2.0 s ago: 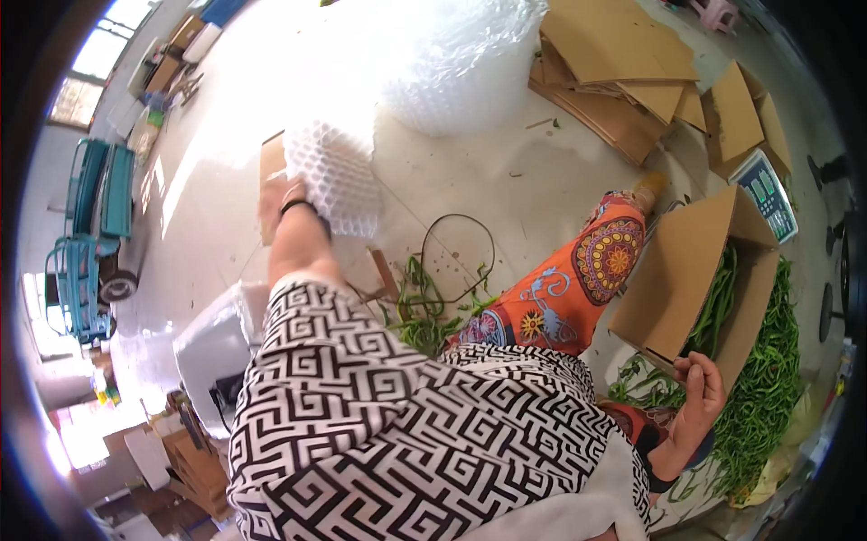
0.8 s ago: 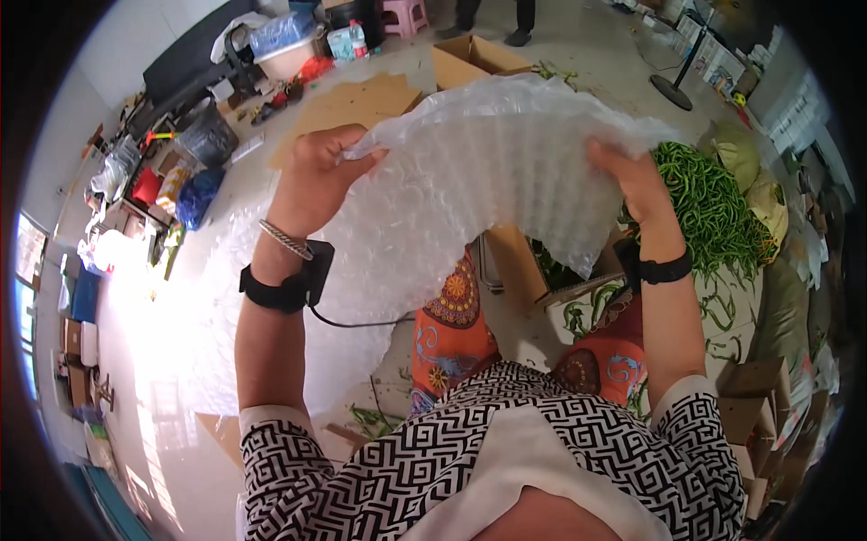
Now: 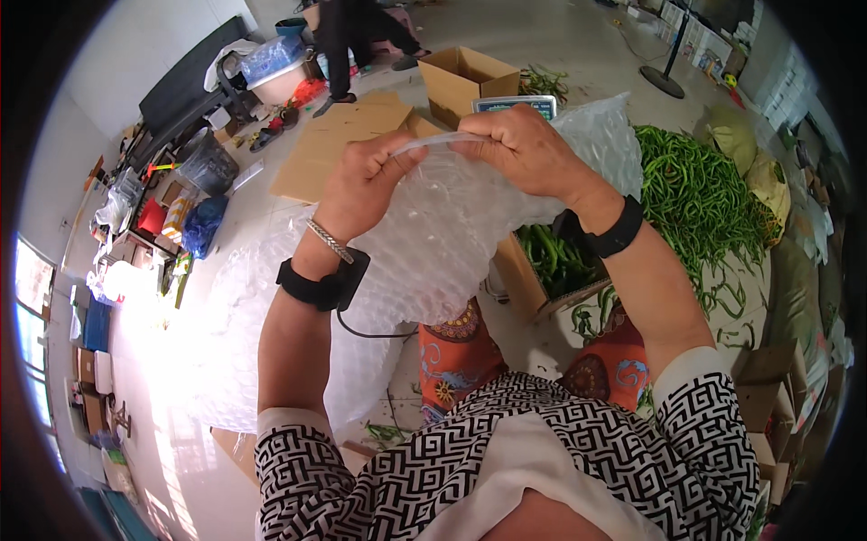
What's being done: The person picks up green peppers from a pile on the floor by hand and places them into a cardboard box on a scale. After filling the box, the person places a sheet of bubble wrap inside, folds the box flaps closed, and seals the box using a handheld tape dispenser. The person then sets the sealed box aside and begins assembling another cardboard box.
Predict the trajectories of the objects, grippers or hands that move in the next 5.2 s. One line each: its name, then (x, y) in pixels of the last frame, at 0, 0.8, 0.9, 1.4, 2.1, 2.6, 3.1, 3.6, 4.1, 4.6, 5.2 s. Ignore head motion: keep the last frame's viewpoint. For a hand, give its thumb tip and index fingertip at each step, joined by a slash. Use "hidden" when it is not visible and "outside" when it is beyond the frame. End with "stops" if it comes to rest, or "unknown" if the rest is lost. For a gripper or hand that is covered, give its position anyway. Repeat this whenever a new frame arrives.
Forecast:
cardboard box of green peppers: (555, 261) (555, 261) (555, 261) (555, 261) (555, 261) (542, 217) (534, 216) (532, 215) (532, 221) stops
bubble wrap sheet: (562, 162) (587, 212) (590, 230) (528, 201) (523, 223) (526, 220) (519, 201) (515, 209) (522, 217) stops
large bubble wrap roll: (284, 318) (356, 219) stops
left hand: (421, 153)/(414, 161) (497, 229)/(495, 216) (557, 253)/(526, 238) (498, 208)/(491, 175) (526, 272)/(559, 229) (527, 274)/(561, 237) (534, 270)/(558, 245) (509, 235)/(530, 207) (510, 233)/(538, 214) (486, 241)/(532, 212) (533, 227)/(542, 196)
right hand: (456, 153)/(460, 146) (668, 215)/(661, 206) (671, 239)/(663, 227) (605, 246)/(601, 226) (604, 261)/(603, 247) (549, 285)/(571, 287) (536, 263)/(539, 220) (529, 266)/(532, 220) (532, 268)/(532, 226) (521, 266)/(521, 229) (522, 266)/(521, 230)

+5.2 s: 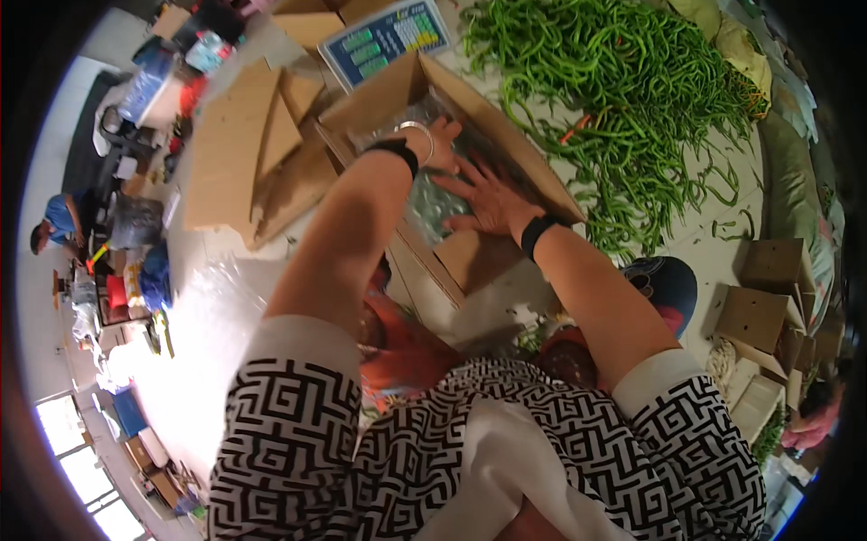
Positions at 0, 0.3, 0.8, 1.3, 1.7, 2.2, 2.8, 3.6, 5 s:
cardboard box of green peppers: (444, 173) (448, 172) (455, 170) (455, 175) (457, 178) (454, 187) stops
bubble wrap sheet: (433, 169) (430, 174) (436, 174) (442, 174) (447, 174) (458, 171) hidden hidden hidden
left hand: (455, 173)/(458, 125) (453, 173)/(456, 135) (373, 132)/(348, 92) (362, 155)/(370, 131) (398, 157)/(398, 155) (459, 127)/(421, 92) (412, 110)/(392, 86) (409, 144)/(386, 121) (390, 136)/(374, 114)

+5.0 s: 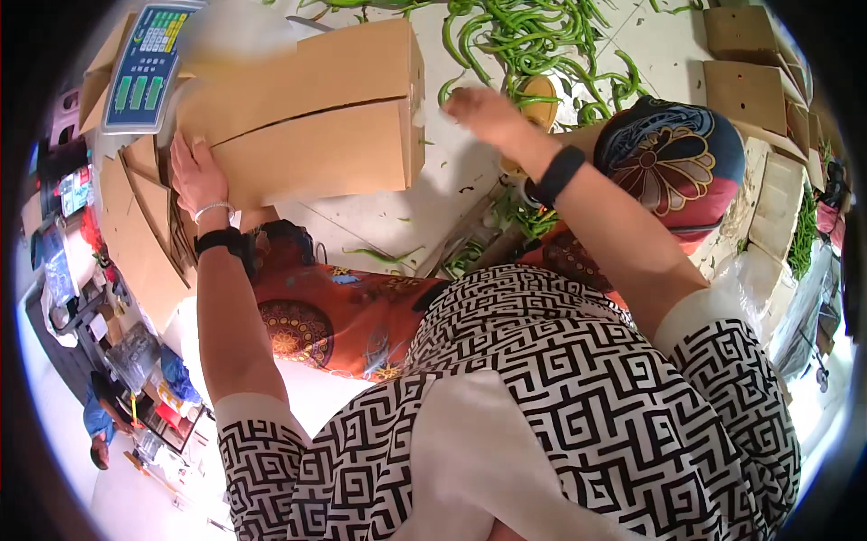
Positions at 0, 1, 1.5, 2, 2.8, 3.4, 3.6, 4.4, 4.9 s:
cardboard box of green peppers: (309, 115) (320, 120) (308, 153) (312, 151) (302, 131) (308, 155) (293, 144) (297, 133) (306, 114)
yellow tape dispenser: (532, 193) (532, 193) (532, 193) (532, 193) (532, 193) (532, 193) (532, 193) (561, 170) (632, 60)
left hand: (201, 137)/(179, 131) (204, 144)/(183, 135) (198, 152)/(178, 144) (199, 159)/(179, 151) (197, 150)/(179, 141) (197, 160)/(181, 152) (182, 162)/(171, 153) (196, 149)/(179, 140) (207, 139)/(181, 137)
right hand: (447, 113)/(452, 110) (458, 149)/(454, 139) (497, 59)/(497, 56) (384, 13)/(372, 3) outside (507, 7)/outside (574, 45)/(570, 35) (545, 192)/(561, 186) (634, 70)/(656, 42)

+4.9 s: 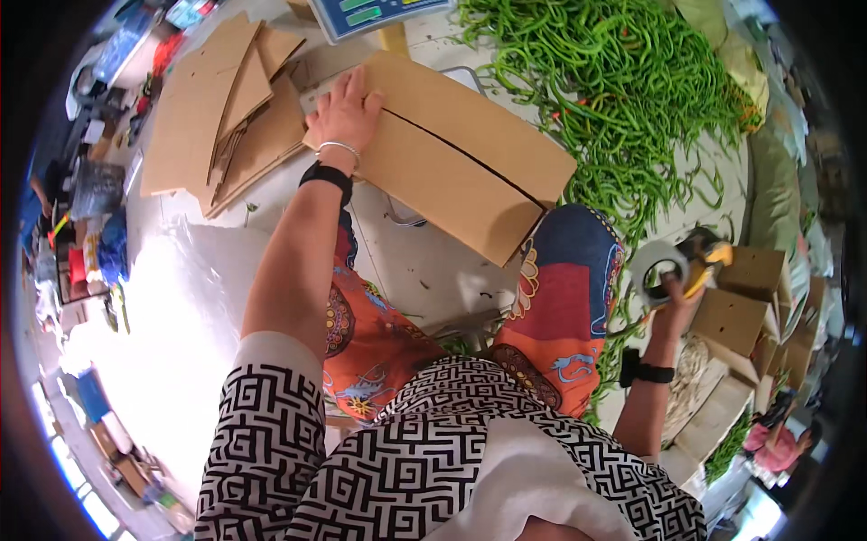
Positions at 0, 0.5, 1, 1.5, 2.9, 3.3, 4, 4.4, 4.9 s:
cardboard box of green peppers: (447, 151) (448, 164) (420, 175) stops
yellow tape dispenser: (681, 268) (404, 78) (421, 119) (408, 126) (402, 128) (399, 128) (394, 128) (347, 120) (388, 117)
left hand: (377, 94)/(357, 70) (388, 111)/(369, 85) (354, 85)/(381, 88) (387, 99)/(403, 103) (393, 109)/(406, 98) (387, 111)/(399, 96) (368, 96)/(377, 96) (313, 88)/(321, 84) (342, 125)/(334, 128)
right hand: (671, 275)/(694, 262) (433, 120)/(471, 50) (454, 170)/(478, 91) (444, 181)/(474, 93) (441, 181)/(464, 98) unknown

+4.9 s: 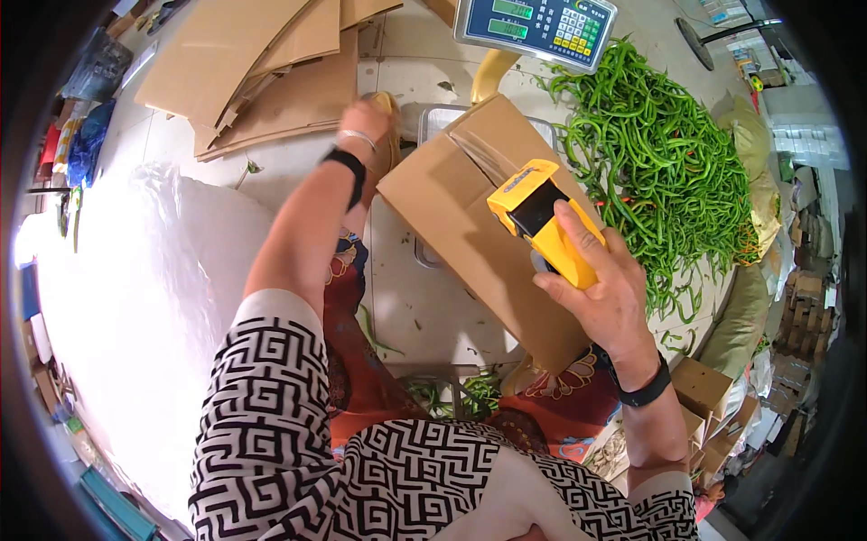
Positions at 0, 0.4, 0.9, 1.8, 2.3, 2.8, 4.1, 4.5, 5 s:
cardboard box of green peppers: (490, 227) (490, 227) (514, 249) (533, 258) (525, 246) (510, 228) (512, 192) (514, 198) (537, 248)
yellow tape dispenser: (545, 223) (543, 216) (529, 217) (621, 370) (569, 339) (489, 374) (742, 443) (684, 458) (656, 484)
left hand: (388, 120)/(376, 118) (419, 159)/(418, 160) (482, 127)/(456, 93) (501, 130)/(473, 76) (502, 131)/(475, 76) (488, 123)/(463, 72) (389, 237)/(409, 230) (402, 237)/(416, 231) (576, 516)/(597, 446)
right hand: (543, 284)/(564, 206) (546, 277)/(566, 201) (525, 266)/(545, 197) (612, 404)/(634, 362) (565, 355)/(571, 325) (491, 402)/(490, 365) (736, 468)/(777, 436) (669, 489)/(726, 443) (600, 496)/(688, 471)

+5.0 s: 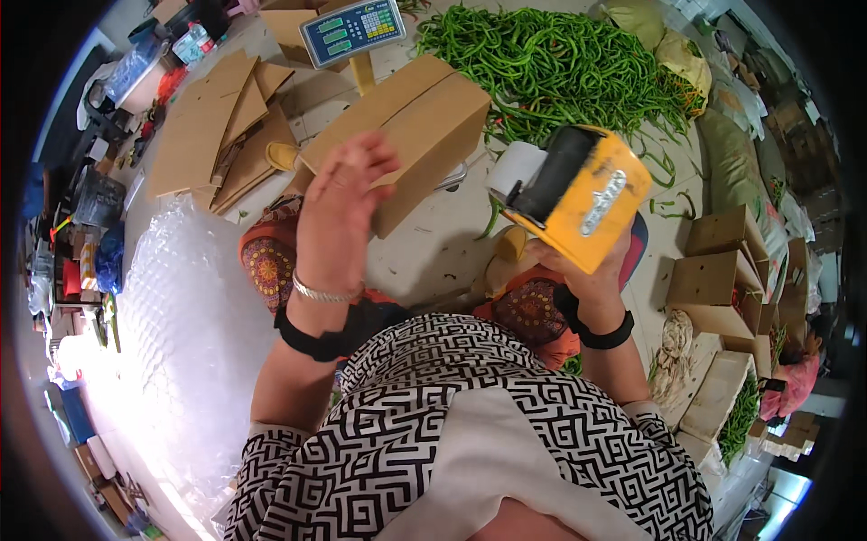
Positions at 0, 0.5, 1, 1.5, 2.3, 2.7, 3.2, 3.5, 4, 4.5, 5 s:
cardboard box of green peppers: (400, 135) (400, 135) (400, 135) (400, 135) (398, 118) (321, 6) (375, 89) (388, 91) (404, 83) (389, 78) (328, 76)
yellow tape dispenser: (572, 192) (482, 218) (424, 218) (466, 181) (515, 214) (432, 141) (456, 171) (446, 181) (501, 214) (387, 100) (365, 93)
left hand: (356, 157)/(374, 135) (432, 204)/(436, 172) (390, 179)/(396, 181) (313, 78)/(315, 79) (410, 161)/(423, 162) (372, 82)/(383, 95) (354, 91)/(345, 106) (358, 96)/(343, 118) (401, 133)/(386, 152) (373, 115)/(350, 88) (357, 151)/(327, 109)
right hand: (525, 245)/(593, 155) (489, 247)/(516, 176) (446, 262)/(432, 202) (467, 221)/(471, 170) (513, 247)/(520, 197) (438, 173)/(441, 125) (459, 200)/(462, 160) (449, 205)/(453, 171) (506, 244)/(502, 203) (387, 124)/(395, 89) (359, 106)/(370, 81)

